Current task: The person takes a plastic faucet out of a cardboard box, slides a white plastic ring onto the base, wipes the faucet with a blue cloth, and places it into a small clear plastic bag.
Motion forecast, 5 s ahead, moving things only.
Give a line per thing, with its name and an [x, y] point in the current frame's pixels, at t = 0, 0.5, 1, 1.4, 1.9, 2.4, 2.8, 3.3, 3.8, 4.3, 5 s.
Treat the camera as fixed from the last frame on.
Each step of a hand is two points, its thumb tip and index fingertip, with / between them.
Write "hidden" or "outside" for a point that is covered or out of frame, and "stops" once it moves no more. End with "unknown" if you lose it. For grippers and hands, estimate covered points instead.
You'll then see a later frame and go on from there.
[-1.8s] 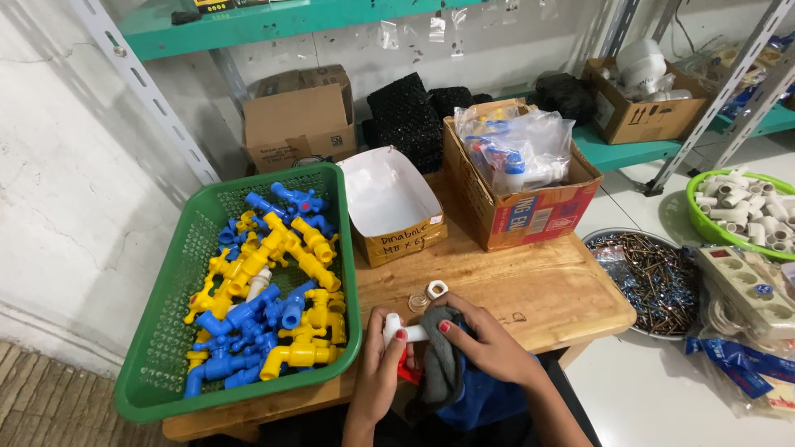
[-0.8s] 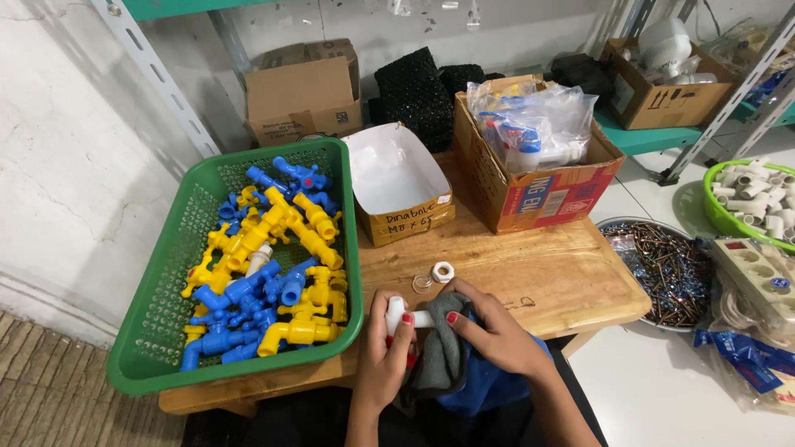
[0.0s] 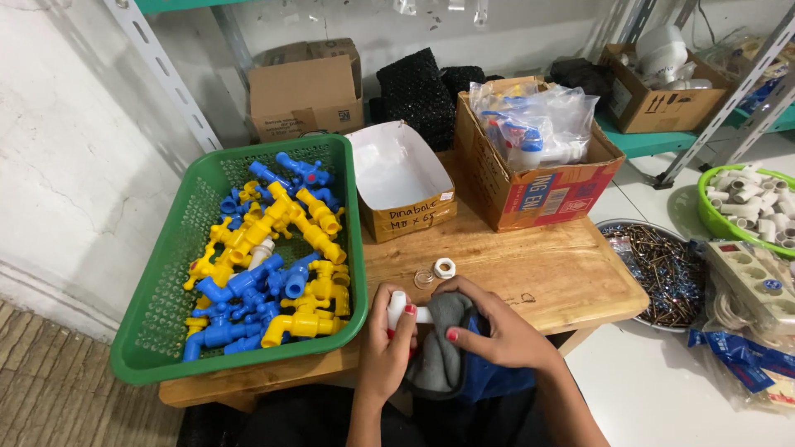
white plastic faucet with red handle: [404, 315] [403, 310] [405, 311] [410, 315] [438, 293] [423, 312] [433, 311] [423, 313] stops
blue and gray cloth: [465, 356] [458, 350] [458, 349] [465, 353] [475, 339] [477, 344] [481, 352] [475, 348] stops
left hand: [411, 305]/[409, 311] [407, 300]/[408, 303] [413, 303]/[416, 309] [421, 314]/[418, 314] [400, 307]/[413, 303] [417, 308]/[425, 305] [428, 326]/[429, 295] [417, 305]/[426, 300] [421, 315]/[428, 291] [420, 313]/[424, 293] [418, 310]/[424, 301]
right hand: [446, 330]/[435, 298] [441, 333]/[432, 293] [447, 326]/[446, 311] [451, 318]/[465, 320] [485, 312]/[476, 285] [470, 324]/[469, 305] [474, 317]/[477, 313] [470, 328]/[480, 317] [474, 316]/[478, 314] [469, 318]/[467, 310] [470, 321]/[464, 307]

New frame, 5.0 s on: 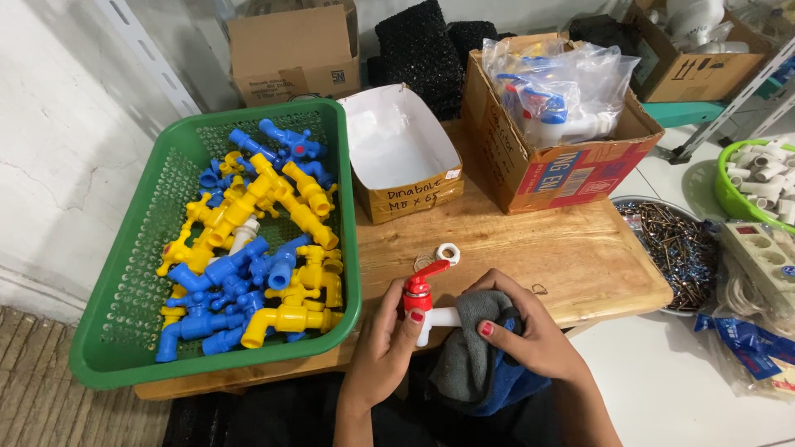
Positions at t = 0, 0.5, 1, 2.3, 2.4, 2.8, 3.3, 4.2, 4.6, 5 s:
left hand: [419, 310]/[426, 297] [418, 310]/[426, 294] [418, 308]/[425, 296] [417, 306]/[424, 303] [418, 305]/[424, 305] [418, 306]/[422, 306] [464, 350]/[425, 298] [449, 334]/[421, 291] [444, 331]/[418, 292] [426, 312]/[425, 298]
right hand: [479, 325]/[470, 304] [477, 325]/[468, 303] [477, 327]/[468, 305] [475, 328]/[466, 305] [474, 328]/[466, 306] [475, 329]/[466, 305] [473, 330]/[467, 306] [476, 329]/[464, 304] [477, 330]/[465, 304] [484, 307]/[481, 314]

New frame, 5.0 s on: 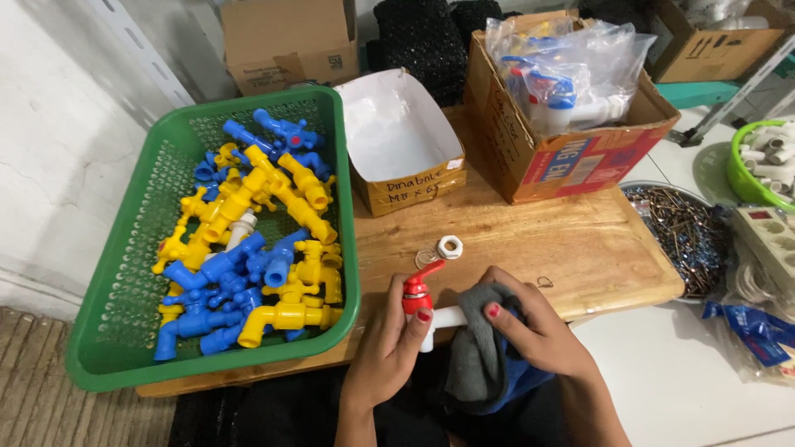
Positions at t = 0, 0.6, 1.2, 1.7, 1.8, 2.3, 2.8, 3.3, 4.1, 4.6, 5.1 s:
white plastic faucet with red handle: [424, 312] [412, 291] [423, 297] [412, 295] [413, 296] [419, 309] [424, 287] [431, 322] [420, 284] [452, 309] [452, 307]
blue and gray cloth: [489, 354] [488, 323] [478, 337] [464, 344] [460, 341] [468, 375] [458, 345] [501, 384] [487, 373] [495, 399] [514, 406]
left hand: [427, 310]/[426, 294] [406, 302]/[396, 278] [430, 310]/[427, 287] [414, 302]/[417, 291] [415, 303]/[420, 294] [422, 328]/[422, 302] [427, 288]/[426, 305] [451, 346]/[436, 303] [416, 285]/[421, 279] [484, 328]/[465, 290] [468, 332]/[460, 303]
right hand: [487, 304]/[484, 311] [523, 272]/[502, 248] [486, 290]/[484, 264] [428, 337]/[427, 296] [424, 334]/[430, 306] [433, 304]/[456, 319] [432, 327]/[453, 314] [448, 318]/[468, 319] [441, 322]/[452, 298] [443, 317]/[480, 333] [448, 355]/[454, 326]

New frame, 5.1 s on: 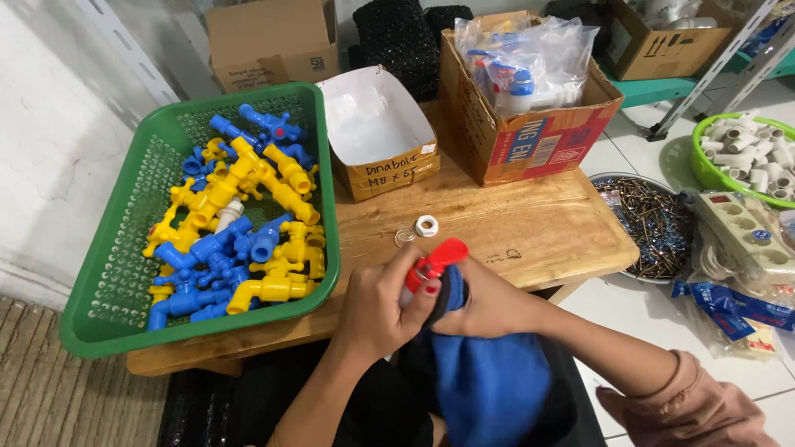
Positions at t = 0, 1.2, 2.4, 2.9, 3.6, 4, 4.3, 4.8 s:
white plastic faucet with red handle: [425, 272] [388, 262] [404, 296] [407, 301] [403, 283] [400, 284] [398, 281] [411, 284]
blue and gray cloth: [484, 363] [477, 329] [477, 332] [479, 330] [467, 307] [465, 310] [467, 307] [464, 302]
left hand: [436, 285]/[430, 264] [388, 279]/[396, 264] [428, 296]/[432, 282] [412, 288]/[425, 278] [408, 299]/[414, 278] [402, 304]/[412, 280] [398, 298]/[410, 276] [411, 310]/[392, 281]
right hand: [424, 320]/[430, 294] [434, 283]/[426, 254] [454, 293]/[448, 269] [454, 296]/[435, 272] [481, 227]/[464, 235] [478, 227]/[464, 236] [481, 227]/[468, 235] [487, 216]/[470, 219]

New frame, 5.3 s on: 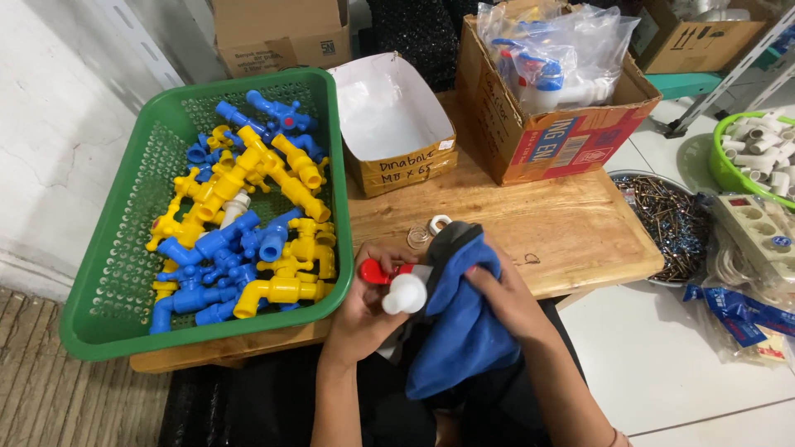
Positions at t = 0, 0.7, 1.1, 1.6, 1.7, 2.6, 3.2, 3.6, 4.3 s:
white plastic faucet with red handle: [402, 287] [420, 270] [421, 270] [429, 272] [431, 273] [417, 282] [415, 269] [429, 283] [416, 285]
blue and gray cloth: [462, 315] [445, 311] [442, 319] [448, 315] [449, 316] [456, 328] [451, 303] [460, 323] [465, 324]
left hand: [418, 299]/[392, 276] [418, 271]/[417, 283] [403, 267]/[401, 284] [413, 276]/[406, 283] [411, 277]/[404, 282] [386, 277]/[399, 272] [387, 272]/[393, 268] [409, 275]/[400, 290] [397, 272]/[387, 281]
right hand: [467, 270]/[465, 235] [435, 296]/[447, 290] [464, 303]/[454, 296] [460, 277]/[472, 294] [462, 284]/[465, 290] [470, 297]/[450, 281] [470, 281]/[451, 273] [430, 305]/[440, 268] [450, 277]/[457, 264]

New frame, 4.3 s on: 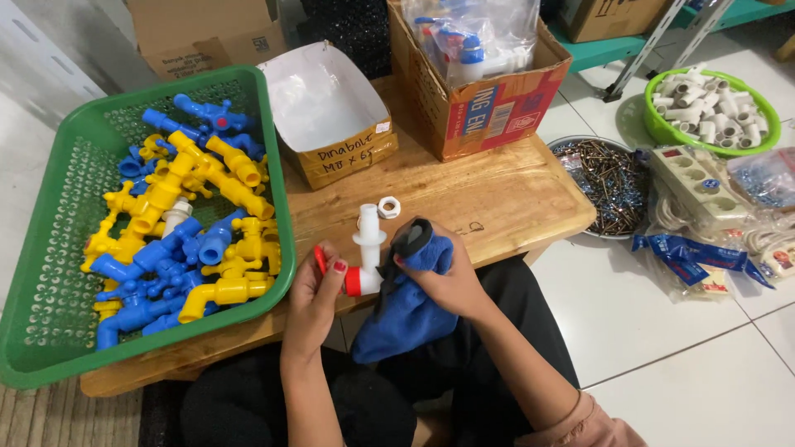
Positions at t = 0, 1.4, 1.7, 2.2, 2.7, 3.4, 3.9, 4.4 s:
blue and gray cloth: [407, 298] [486, 171] stops
translucent plastic ring: [365, 220] [365, 220] [367, 218] [402, 210] [390, 235] [376, 250] stops
left hand: [342, 259]/[335, 269] [367, 285]/[354, 274] [347, 269]/[349, 258] [369, 259]/[357, 268] [347, 249]/[349, 238] [336, 246]/[341, 236] [330, 244]/[339, 246] [331, 240]/[343, 243]
right hand: [392, 256]/[397, 243] [388, 225]/[367, 204] [375, 224]/[362, 218] [410, 210]/[396, 191] [396, 239]/[381, 212] [386, 249]/[372, 236] [386, 257]/[370, 242] [383, 257]/[366, 239]

